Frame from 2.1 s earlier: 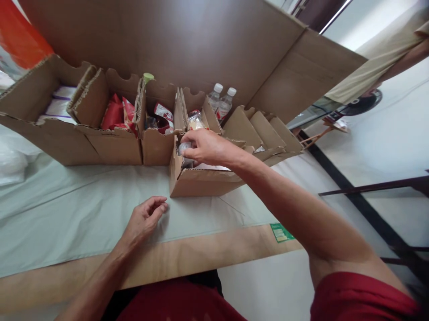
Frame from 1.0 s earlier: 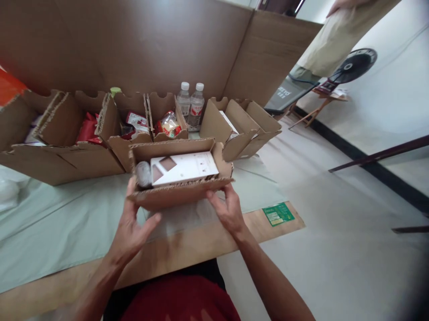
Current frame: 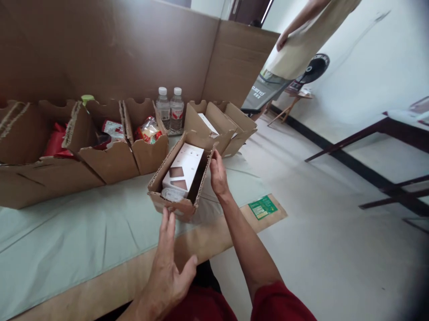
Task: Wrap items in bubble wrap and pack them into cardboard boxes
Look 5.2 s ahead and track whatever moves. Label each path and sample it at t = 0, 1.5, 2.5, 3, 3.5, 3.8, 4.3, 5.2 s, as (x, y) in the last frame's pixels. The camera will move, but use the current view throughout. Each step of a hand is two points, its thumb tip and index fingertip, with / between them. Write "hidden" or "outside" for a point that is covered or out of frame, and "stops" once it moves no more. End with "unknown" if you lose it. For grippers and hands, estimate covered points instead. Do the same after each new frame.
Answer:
cardboard box with white carton: (182, 175) (178, 126) stops
cardboard box with rice cracker pack: (147, 136) (152, 134) (200, 193) (156, 175) (163, 173) (158, 174) stops
left hand: (189, 250)/(172, 213) (179, 239)/(183, 223) (166, 227)/(158, 203) (121, 214)/(115, 195) outside outside outside outside
right hand: (213, 159)/(210, 148) (169, 160)/(161, 143) (223, 215)/(229, 203) (190, 195)/(194, 186) (191, 201)/(196, 191) stops

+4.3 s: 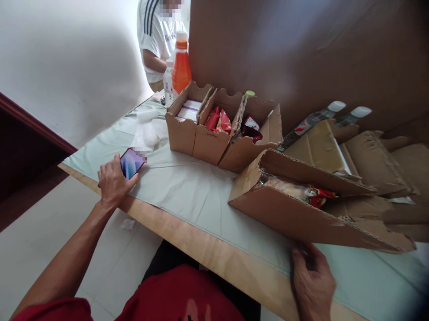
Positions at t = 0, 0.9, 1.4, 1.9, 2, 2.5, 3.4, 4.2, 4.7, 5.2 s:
cardboard box with rice cracker pack: (302, 202) (302, 202) (302, 202) (302, 202) (301, 203) (322, 207) stops
smartphone with red case: (130, 164) (129, 165) (119, 157) (117, 160) (117, 161) stops
bubble wrap piece: hidden hidden hidden hidden hidden hidden (152, 135) (221, 248) (271, 251) (255, 241)
left hand: (136, 173)/(116, 153) (136, 174)/(112, 153) (129, 162)/(104, 149) (195, 193)/(190, 174) (242, 213)/(236, 188) (248, 216)/(251, 193) (191, 202)/(197, 193) (173, 203)/(197, 206) (220, 234)/(233, 242) (233, 231)/(241, 226)
right hand: (294, 247)/(300, 240) (293, 246)/(301, 239) (293, 246)/(299, 239) (311, 248)/(316, 238) (309, 244)/(314, 234) (335, 262)/(334, 255) (156, 144)/(151, 144) (274, 256)/(277, 240) (334, 312)/(312, 290) (243, 246)/(238, 234)

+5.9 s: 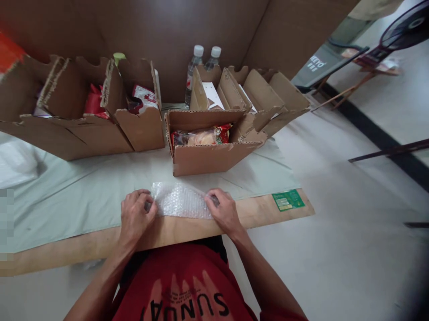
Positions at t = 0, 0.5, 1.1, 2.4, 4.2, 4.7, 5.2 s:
cardboard box with rice cracker pack: (209, 143) (209, 143) (209, 143) (209, 143) (207, 150) (210, 142) (143, 165)
bubble wrap piece: (181, 201) (160, 205) (156, 192) (154, 205) (229, 153) (235, 149) (190, 170)
left hand: (150, 202)/(150, 203) (132, 210)/(144, 194) (148, 207)/(144, 192) (145, 207)/(141, 197) (180, 166)/(188, 161) unknown
right hand: (207, 197)/(205, 198) (177, 222)/(169, 218) (176, 215)/(166, 205) (164, 215)/(158, 206) (239, 145)/(239, 153) (279, 140)/(277, 131) (202, 172)/(201, 163)

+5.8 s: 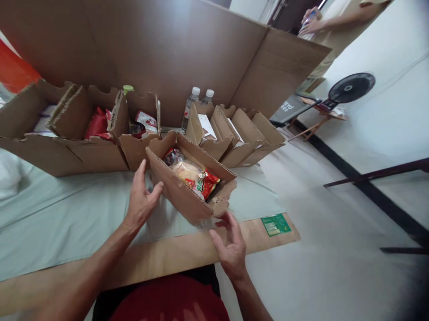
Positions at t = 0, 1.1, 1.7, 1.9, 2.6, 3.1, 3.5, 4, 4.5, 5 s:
cardboard box with rice cracker pack: (190, 178) (182, 131) (178, 128) stops
cardboard box with dark red and white pouches: (139, 131) (139, 131) (139, 131) (139, 131) (139, 131) (139, 131) (139, 131) (139, 132) (158, 179) (209, 169)
bubble wrap strip: hidden hidden hidden hidden outside (136, 208) (168, 217) (145, 221) (115, 246) (154, 273)
left hand: (162, 184)/(148, 162) (171, 172)/(164, 162) (184, 231)/(187, 212) (175, 278)/(185, 255) (8, 182)/(1, 183) (159, 239)/(156, 227) (147, 212)/(143, 199) (118, 224)/(116, 220) (64, 235)/(62, 225) (131, 235)/(133, 235)
right hand: (212, 227)/(221, 208) (202, 188)/(198, 186) (198, 186)/(195, 187) (180, 194)/(179, 192) (130, 225)/(122, 222) (149, 220)/(149, 206) (187, 207)/(187, 193) (157, 148)/(148, 133) (189, 201)/(181, 207) (238, 212)/(235, 191)

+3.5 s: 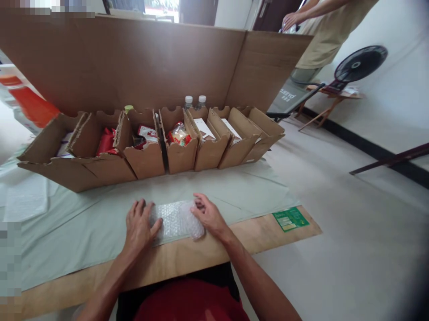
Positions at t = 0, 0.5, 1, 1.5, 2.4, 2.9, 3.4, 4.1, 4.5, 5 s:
cardboard box with dark red and white pouches: (143, 144) (142, 145) (161, 185) (208, 170) stops
bubble wrap strip: (176, 220) (155, 226) (130, 252) (165, 273) (175, 232) (165, 240) (168, 241) (169, 241) (163, 237) (158, 224)
left hand: (156, 217)/(151, 205) (130, 230)/(129, 226) (86, 242)/(84, 235) (141, 238)/(143, 239) (150, 226)/(146, 212) (120, 240)/(110, 221) (148, 243)/(151, 233) (124, 244)/(118, 243) (130, 203)/(130, 195) (147, 290)/(160, 257)
right hand: (193, 209)/(192, 196) (157, 156)/(148, 145) (190, 201)/(183, 207) (240, 208)/(236, 188) (196, 222)/(190, 208) (221, 215)/(213, 207) (160, 255)/(155, 244) (212, 230)/(212, 226) (193, 264)/(195, 230) (179, 259)/(174, 248)

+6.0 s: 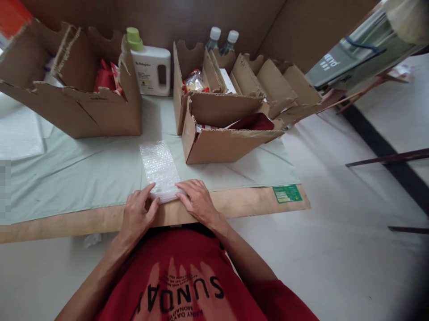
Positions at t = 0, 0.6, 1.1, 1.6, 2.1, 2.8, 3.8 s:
bubble wrap strip: (160, 172) (159, 178) (159, 185) (159, 179) (166, 203) (268, 125) (230, 139)
left hand: (155, 198)/(155, 185) (155, 200)/(158, 191) (156, 202)/(158, 190) (149, 197)/(145, 189) (167, 204)/(162, 199) (212, 145)/(221, 142) (200, 156)/(184, 125)
right hand: (177, 194)/(173, 188) (174, 195)/(170, 189) (174, 199)/(168, 193) (168, 189)/(164, 183) (178, 210)/(176, 195) (285, 121)/(279, 125) (272, 145)/(274, 134)

